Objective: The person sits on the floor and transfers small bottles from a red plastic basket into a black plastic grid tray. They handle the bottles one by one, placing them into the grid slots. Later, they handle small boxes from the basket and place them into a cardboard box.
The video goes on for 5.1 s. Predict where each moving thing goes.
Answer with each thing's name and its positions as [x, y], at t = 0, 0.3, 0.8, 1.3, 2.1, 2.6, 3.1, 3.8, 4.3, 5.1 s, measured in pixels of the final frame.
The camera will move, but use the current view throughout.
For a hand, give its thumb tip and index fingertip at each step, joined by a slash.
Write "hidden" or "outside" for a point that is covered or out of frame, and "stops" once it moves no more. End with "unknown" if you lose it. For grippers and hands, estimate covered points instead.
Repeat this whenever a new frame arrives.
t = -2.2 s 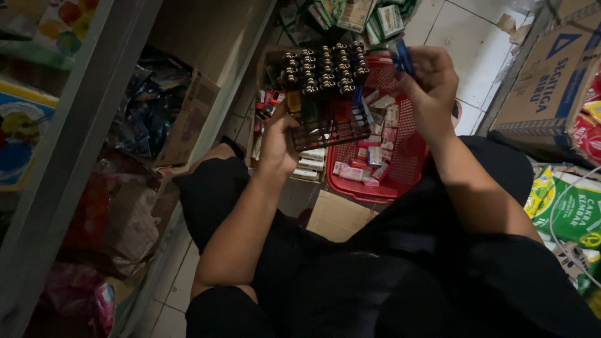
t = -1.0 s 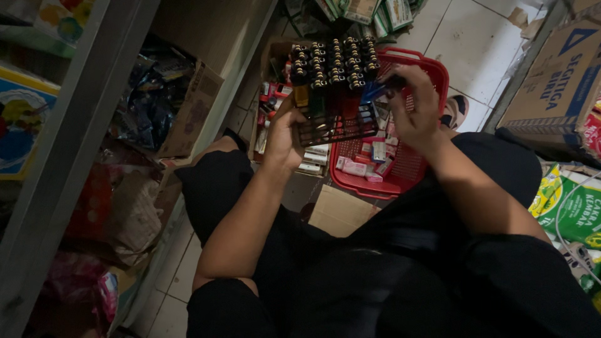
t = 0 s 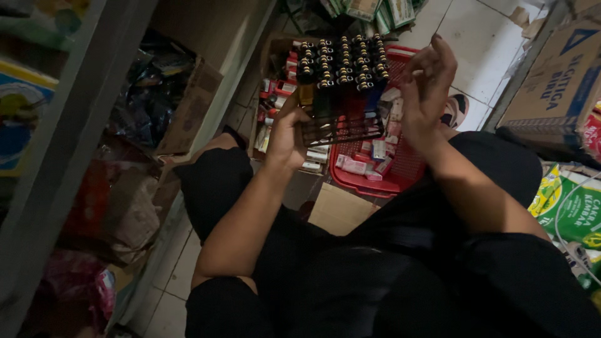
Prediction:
black plastic grid tray of lighters: [342, 90] [345, 88] [354, 90] [280, 89] [260, 86] [252, 60] [243, 50] [250, 58] [308, 56] [347, 84]
left hand: [305, 116]/[310, 82] [309, 117]/[310, 79] [313, 119]/[310, 75] [252, 106]/[244, 76] [228, 107]/[215, 76] [220, 92]/[211, 64] [219, 96]/[202, 55] [224, 100]/[204, 52] [275, 89]/[264, 54] [317, 105]/[316, 77]
right hand: [404, 76]/[431, 41] [410, 73]/[399, 45] [418, 65]/[392, 41] [381, 82]/[368, 65] [317, 111]/[316, 103] [294, 75]/[296, 65] [297, 68]/[295, 58] [309, 63]/[301, 54] [366, 60]/[360, 40] [424, 57]/[425, 40]

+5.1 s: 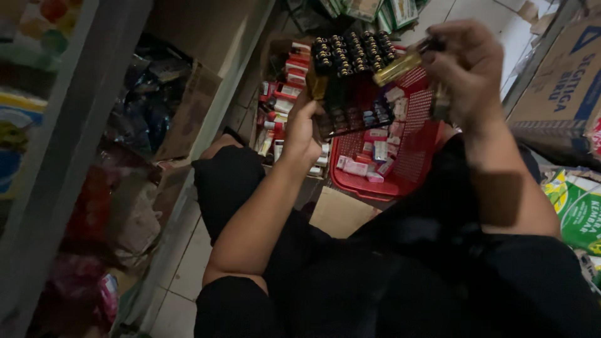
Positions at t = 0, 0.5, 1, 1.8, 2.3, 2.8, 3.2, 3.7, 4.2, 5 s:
black plastic grid tray of lighters: [351, 84] [368, 91] [372, 95] [371, 93] [370, 92] [359, 87] [352, 84] [335, 73] [339, 78] [345, 85]
yellow lighter: [407, 63] [361, 100] [356, 101] [351, 101] [351, 100] [344, 91] [330, 86] [306, 79] [311, 84] [316, 88]
yellow lighter: [439, 101] [410, 98] hidden hidden hidden hidden [395, 106] [434, 46] [427, 30] [407, 61]
left hand: [320, 106]/[320, 78] [343, 116]/[337, 86] [347, 122]/[338, 90] [344, 123]/[337, 90] [342, 117]/[334, 91] [337, 113]/[334, 81] [327, 109]/[321, 78] [307, 99]/[299, 70] [311, 103]/[303, 75] [319, 110]/[311, 80]
right hand: [431, 58]/[432, 40] [378, 98]/[380, 82] [373, 95]/[371, 86] [369, 97]/[369, 87] [372, 98]/[369, 91] [359, 86]/[355, 76] [391, 63]/[386, 49] [449, 31]/[449, 27] [435, 41]/[442, 11] [406, 58]/[389, 38]

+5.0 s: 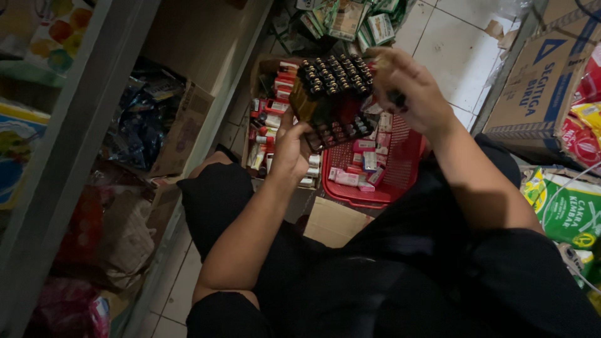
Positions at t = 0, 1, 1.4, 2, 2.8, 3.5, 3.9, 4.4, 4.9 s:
black plastic grid tray of lighters: [333, 101] [344, 107] [347, 106] [344, 106] [342, 105] [338, 105] [333, 99] [326, 91] [328, 88]
yellow lighter: [306, 105] [327, 112] [329, 112] hidden hidden hidden hidden hidden hidden
yellow lighter: [388, 79] [351, 113] [334, 121] [331, 120] [325, 120] [322, 119] [313, 111] [303, 106] [302, 105]
left hand: [309, 126]/[300, 98] [324, 130]/[316, 105] [326, 131]/[314, 103] [322, 128]/[312, 107] [322, 128]/[309, 104] [321, 130]/[309, 104] [312, 128]/[298, 99] [302, 124]/[290, 93] [303, 123]/[289, 91]
right hand: [387, 75]/[370, 58] [363, 117]/[361, 94] [351, 121]/[345, 106] [352, 117]/[346, 104] [344, 111]/[336, 101] [340, 121]/[331, 99] [384, 76]/[388, 42] [360, 92]/[353, 80] [361, 99]/[352, 89]

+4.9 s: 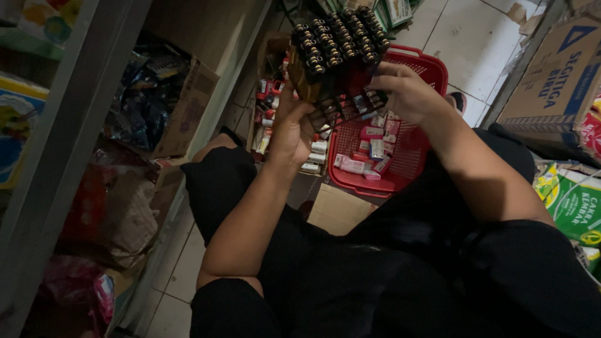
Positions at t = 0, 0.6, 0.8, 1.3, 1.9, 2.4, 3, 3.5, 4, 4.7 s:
black plastic grid tray of lighters: [339, 69] [347, 63] [357, 65] [365, 84] [362, 132] [360, 130] [294, 93] [289, 82] [278, 81] [254, 91]
left hand: [311, 105]/[298, 71] [312, 101]/[308, 68] [298, 87]/[317, 70] [295, 77]/[329, 87] [327, 102]/[343, 105] [320, 106]/[336, 104] [241, 85]/[264, 71] [231, 81]/[254, 70] [218, 80]/[240, 75] [199, 85]/[220, 77]
right hand: [373, 83]/[364, 72] [383, 82]/[373, 65] [391, 82]/[386, 70] [401, 89]/[388, 75] [397, 113]/[383, 108] [395, 93]/[373, 87] [349, 91]/[338, 87] [313, 142]/[312, 135] [296, 133]/[295, 121] [289, 141]/[288, 117]

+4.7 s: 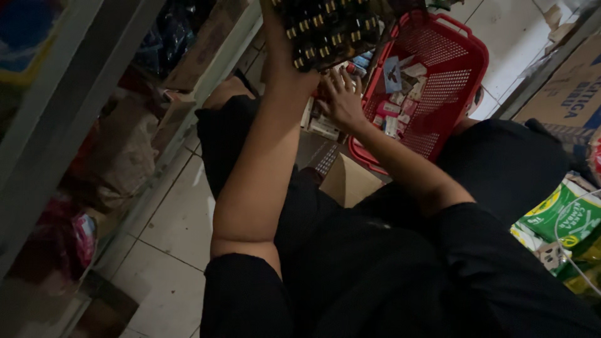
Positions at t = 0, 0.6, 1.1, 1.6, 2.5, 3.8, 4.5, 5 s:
black plastic grid tray of lighters: [338, 28] outside [329, 1] outside outside [328, 9] [330, 3] [324, 20]
left hand: outside outside [279, 9]/[299, 6] [297, 2]/[316, 0] [285, 7]/outside [278, 13]/outside [277, 33]/[289, 17] [294, 14]/[304, 1]
right hand: [319, 100]/[326, 74] [336, 20]/[335, 9] [341, 15]/[339, 4] [333, 12]/[331, 1] [332, 14]/[330, 1] [357, 42]/[356, 29] unknown

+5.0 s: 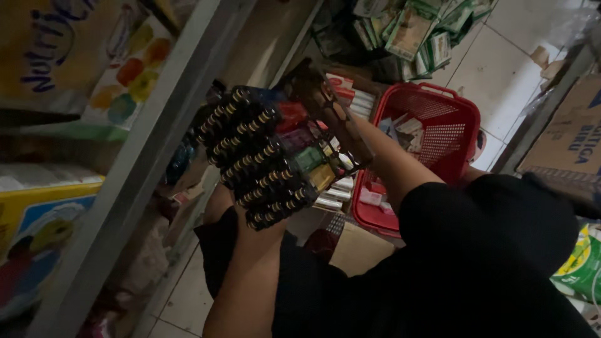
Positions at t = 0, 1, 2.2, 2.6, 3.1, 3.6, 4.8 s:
black plastic grid tray of lighters: [282, 146] [289, 127] [282, 156] [298, 151] [319, 150] [276, 184] [264, 185]
left hand: [253, 152]/[262, 131] [256, 163]/[263, 138] [275, 176]/[225, 146] [287, 173]/[237, 142] [319, 153]/[297, 125] [256, 180]/[245, 160] [228, 183]/[241, 170]

